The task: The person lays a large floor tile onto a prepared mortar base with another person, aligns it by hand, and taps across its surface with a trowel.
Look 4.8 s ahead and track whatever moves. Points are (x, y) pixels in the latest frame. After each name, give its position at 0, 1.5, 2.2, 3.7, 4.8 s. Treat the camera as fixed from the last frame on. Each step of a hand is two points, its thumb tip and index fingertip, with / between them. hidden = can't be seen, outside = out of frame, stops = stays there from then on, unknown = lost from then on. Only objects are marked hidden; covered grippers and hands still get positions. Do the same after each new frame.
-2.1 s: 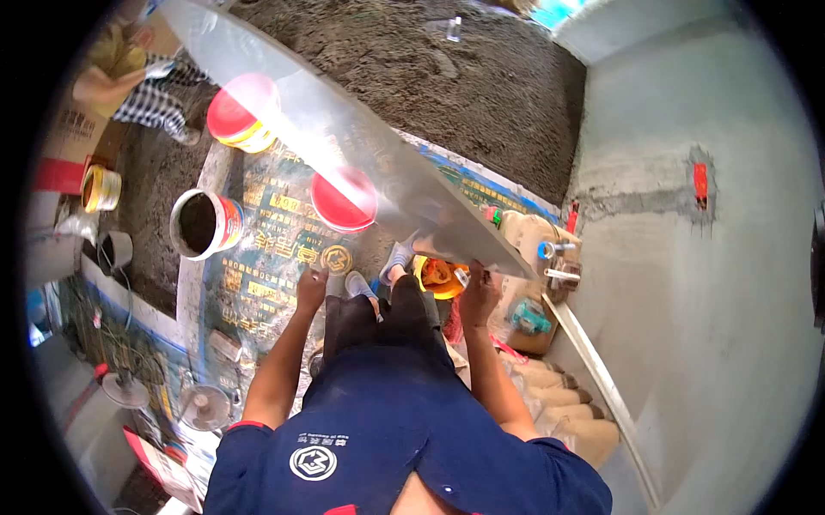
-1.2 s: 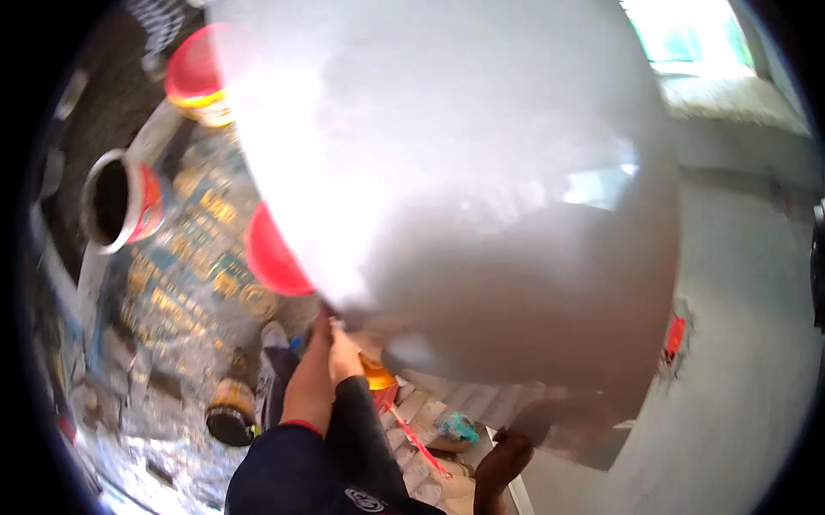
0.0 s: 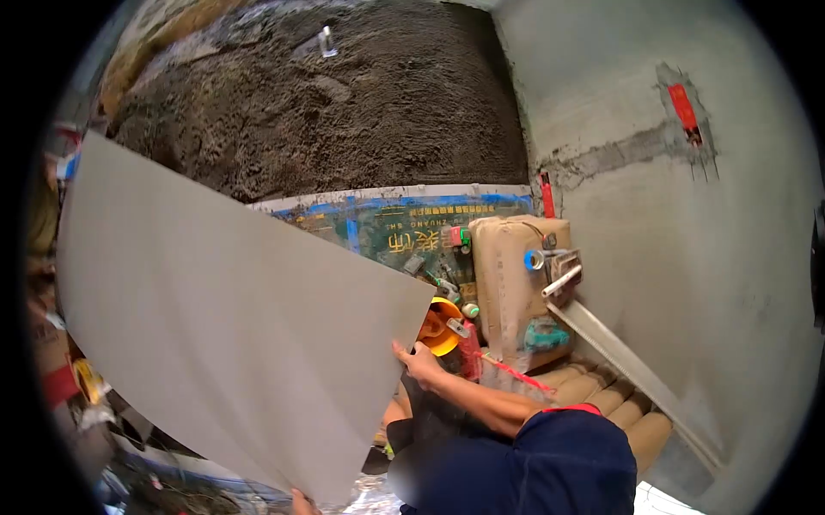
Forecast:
large light-gray floor tile: (232, 322) (322, 97) (382, 42) (445, 104) (462, 96)
left hand: (291, 480)/(299, 477) (176, 330)/(188, 334) (218, 168)/(222, 181) (374, 154)/(369, 156) (410, 147)/(402, 150)
right hand: (393, 342)/(399, 345) (489, 191)/(485, 209) (479, 153)/(475, 169) (502, 184)/(495, 194) (509, 175)/(505, 183)

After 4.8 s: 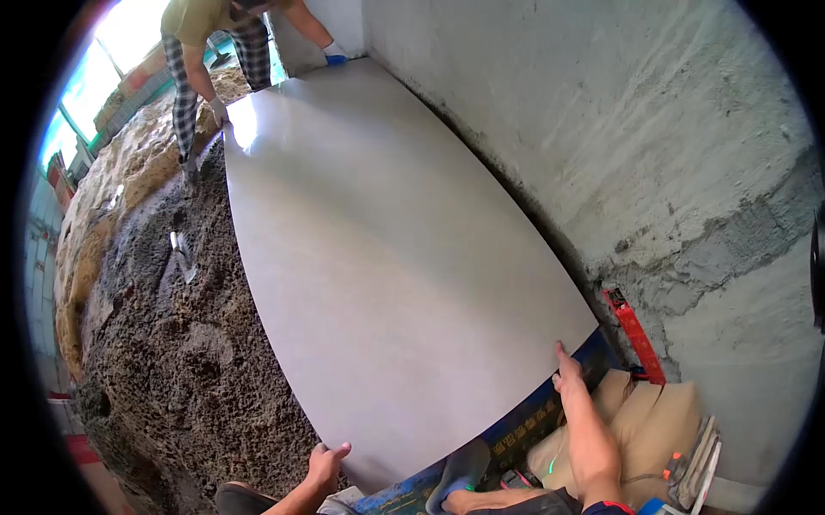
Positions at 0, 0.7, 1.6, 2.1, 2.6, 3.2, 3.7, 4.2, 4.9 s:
large light-gray floor tile: (387, 251) (391, 272) (395, 261) (389, 257) (388, 265) (391, 269) (383, 270) (375, 279) (392, 263)
left hand: (348, 446)/(342, 445) (342, 442)/(347, 446) (355, 432)/(359, 432) (358, 429)/(360, 427) (367, 431)/(368, 431) (365, 424)/(370, 428) (375, 422)/(374, 418) (373, 420)/(371, 419) (363, 423)/(352, 423)
right hand: (558, 341)/(554, 351) (558, 337)/(554, 339) (563, 328)/(564, 337) (552, 324)/(554, 332) (555, 328)/(556, 336) (564, 334)/(566, 341) (564, 431)/(559, 421) (549, 435)/(550, 427) (542, 442)/(541, 437)

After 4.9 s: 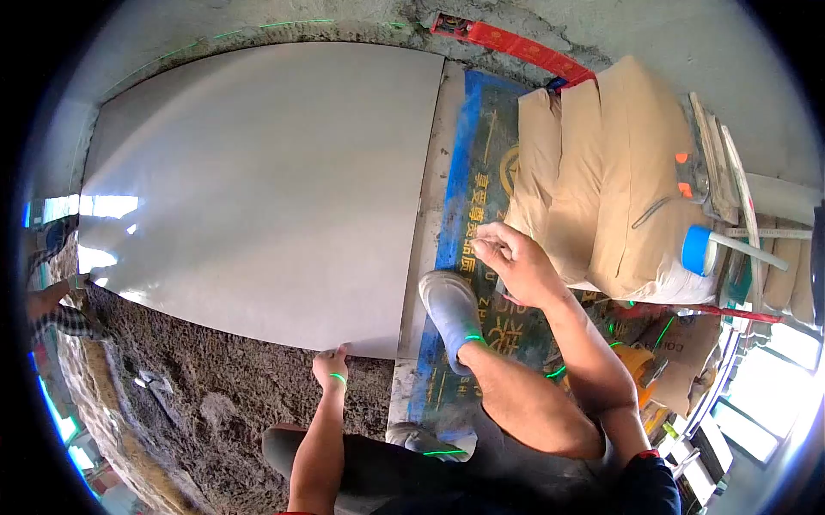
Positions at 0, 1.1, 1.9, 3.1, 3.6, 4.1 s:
large light-gray floor tile: (258, 193) (246, 172) (226, 181) stops
left hand: (343, 347)/(338, 354) (325, 342)/(320, 352) (293, 382)/(282, 374) (322, 355)/(311, 346) (343, 355)/(324, 334) (261, 418)/(241, 395)
right hand: (480, 243)/(479, 234) (574, 339)/(617, 318) (615, 366)/(631, 337) (574, 263)/(599, 237) (575, 263)/(598, 238) (550, 266)/(564, 242)

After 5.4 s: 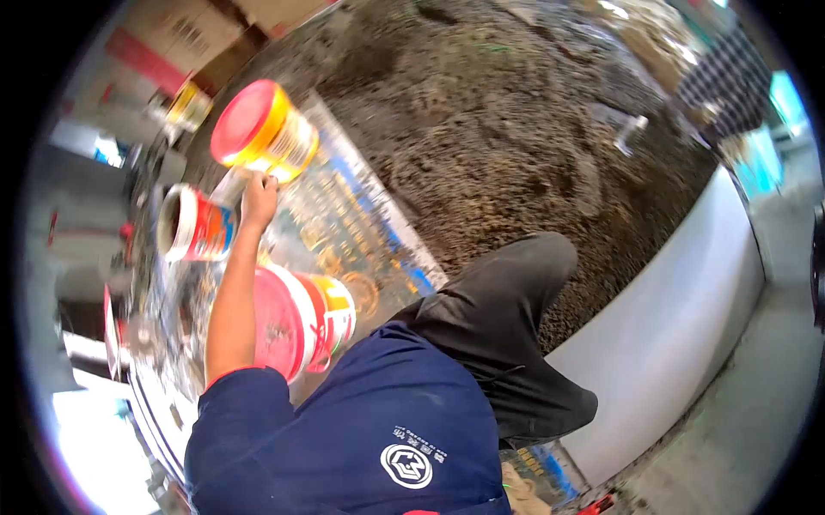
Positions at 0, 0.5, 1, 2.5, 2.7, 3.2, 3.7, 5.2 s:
red tapping trowel with white handle: outside outside outside outside (652, 458) (644, 384) (630, 393) (654, 388)

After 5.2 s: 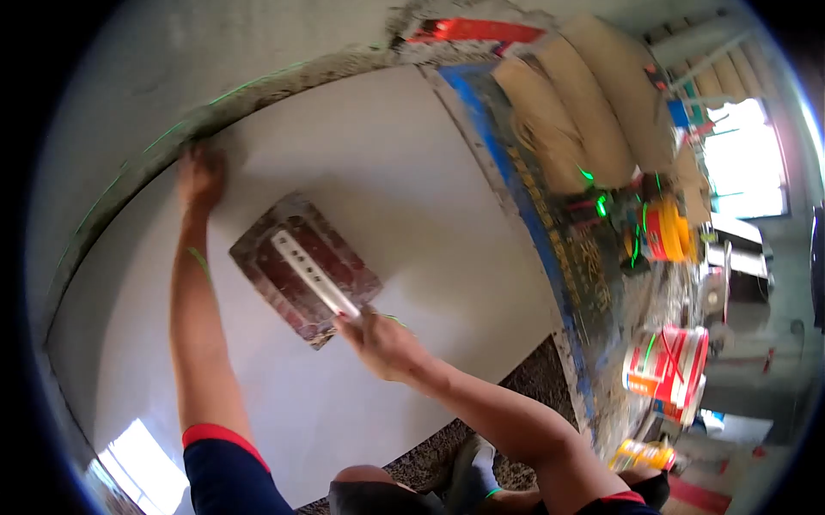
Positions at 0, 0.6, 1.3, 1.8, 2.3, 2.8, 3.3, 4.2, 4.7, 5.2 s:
red tapping trowel with white handle: (305, 269) (292, 150) (383, 275) (374, 263) (321, 213) (213, 107) (402, 271) (484, 319) (497, 310) (410, 280)
left hand: (220, 153)/(204, 141) (205, 152)/(188, 136) (213, 210)/(199, 189) (298, 344)/(263, 332) (316, 361)/(277, 349) unknown
right hand: (339, 321)/(367, 330) (356, 234)/(364, 261) (420, 321)/(425, 343) (390, 311)/(387, 329) (363, 271)/(354, 287) (365, 199)/(369, 229) (441, 308)/(447, 339) (522, 368)/(512, 372) (537, 350)/(528, 358) (464, 313)/(475, 316)

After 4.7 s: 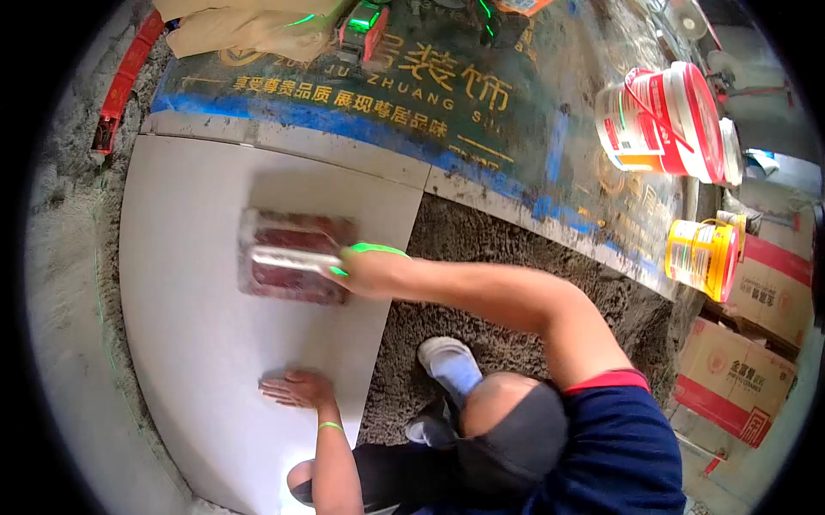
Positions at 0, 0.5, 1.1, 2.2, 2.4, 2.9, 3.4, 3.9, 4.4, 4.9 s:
red tapping trowel with white handle: (297, 257) (240, 286) (243, 510) (221, 469) (234, 466) (240, 475) stops
left hand: (286, 368)/(262, 379) (269, 390)/(240, 395) (317, 489)/(323, 500) (315, 490)/(322, 502) (311, 492)/(319, 503) (285, 502)/(298, 514) (279, 503)/(288, 514) unknown
right hand: (332, 287)/(355, 283) (265, 294)/(295, 271) outside/(249, 507) (221, 474)/(224, 454) (233, 476)/(237, 454) (204, 485)/(195, 475) (202, 487)/(193, 480) (201, 489)/(188, 480) (232, 503)/(218, 500) (236, 503)/(221, 502)

